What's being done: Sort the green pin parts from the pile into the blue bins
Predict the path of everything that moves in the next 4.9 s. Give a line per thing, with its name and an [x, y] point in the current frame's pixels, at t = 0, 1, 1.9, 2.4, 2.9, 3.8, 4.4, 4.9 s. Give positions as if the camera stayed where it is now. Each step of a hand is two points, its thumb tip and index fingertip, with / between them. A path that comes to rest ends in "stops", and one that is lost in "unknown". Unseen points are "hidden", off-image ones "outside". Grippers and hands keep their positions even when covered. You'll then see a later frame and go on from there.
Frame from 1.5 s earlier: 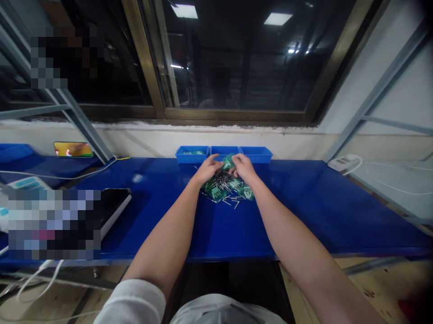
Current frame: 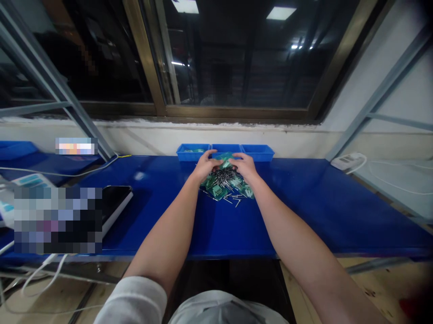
small pin part: hidden hidden hidden [223, 169] [226, 162] [226, 163] [236, 162] hidden
left hand: [224, 162]/[220, 153] [207, 153]/[203, 147] [220, 178]/[217, 175] [222, 173]/[221, 170] [225, 161]/[224, 166] [226, 164]/[224, 163] [219, 156]/[216, 154] [219, 164]/[219, 160]
right hand: [228, 159]/[232, 157] [235, 158]/[234, 158] [234, 185]/[238, 177] [224, 171]/[225, 173] [226, 160]/[227, 160] [228, 163]/[228, 165] [233, 157]/[238, 163] unknown

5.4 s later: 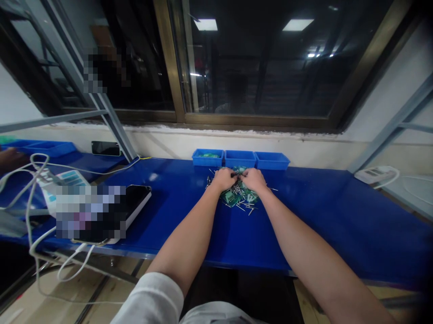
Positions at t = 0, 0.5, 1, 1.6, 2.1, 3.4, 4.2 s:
left hand: [236, 177]/[237, 176] [237, 174]/[239, 169] [238, 171]/[239, 170] [240, 169]/[240, 167] [238, 168]/[238, 166] [237, 177]/[236, 178] [240, 175]/[237, 171]
right hand: [240, 177]/[241, 178] [240, 171]/[238, 171] [242, 167]/[242, 172] [243, 169]/[242, 169] [244, 167]/[247, 173] [240, 177]/[241, 179] [241, 168]/[240, 169]

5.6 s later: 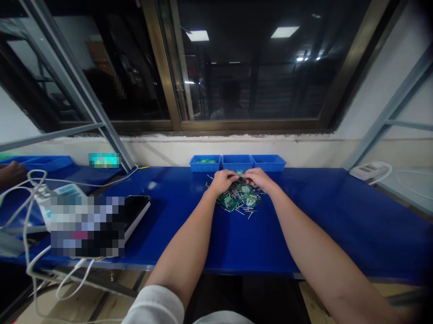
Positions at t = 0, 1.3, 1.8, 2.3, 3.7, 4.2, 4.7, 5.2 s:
small pin part: hidden [235, 179] [235, 179] [236, 174] [244, 173] [255, 164] [253, 163] hidden
right hand: [242, 176]/[245, 179] [237, 181]/[238, 183] [236, 181]/[237, 183] [236, 176]/[236, 177] [244, 174]/[248, 178] [254, 162]/[256, 166] [250, 166]/[251, 165] [263, 171]/[259, 168]

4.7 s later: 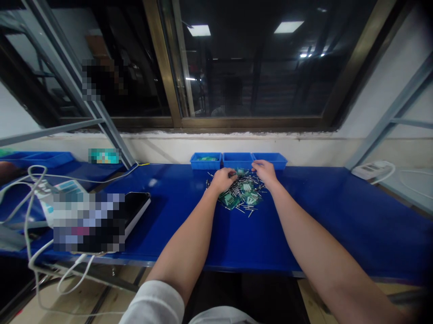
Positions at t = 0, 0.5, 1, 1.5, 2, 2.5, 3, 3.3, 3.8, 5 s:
right hand: [251, 164]/[252, 163] [264, 169]/[260, 166] [255, 174]/[253, 174] [256, 167]/[255, 168] [251, 169]/[251, 170] [255, 163]/[261, 153] [240, 176]/[243, 174] [239, 179]/[239, 180] [240, 178]/[239, 180] [241, 166]/[242, 172]

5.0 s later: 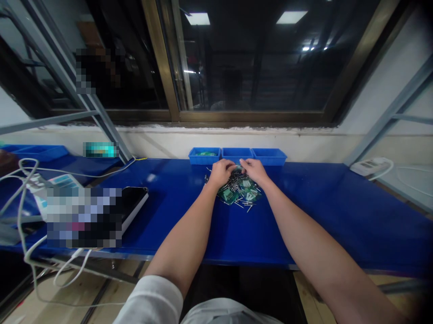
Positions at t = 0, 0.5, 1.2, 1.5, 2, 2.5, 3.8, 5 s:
small pin part: [239, 165] [237, 165] [252, 165] [257, 156] hidden hidden hidden hidden
right hand: [240, 161]/[241, 167] [238, 163]/[239, 167] [249, 164]/[253, 167] [258, 153]/[258, 157] [237, 171]/[241, 170] [237, 172]/[238, 172] [240, 165]/[243, 168] [237, 174]/[240, 173]

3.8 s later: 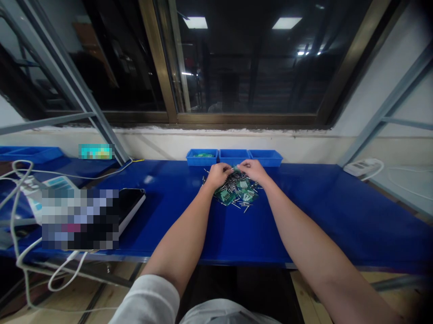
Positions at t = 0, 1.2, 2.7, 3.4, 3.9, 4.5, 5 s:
small pin part: hidden [233, 173] [238, 167] [237, 169] [254, 162] hidden hidden
right hand: [237, 167]/[240, 170] [235, 175]/[237, 174] [238, 164]/[241, 174] [238, 171]/[241, 175] [252, 159]/[254, 163] [238, 169]/[240, 166] [234, 176]/[233, 176]

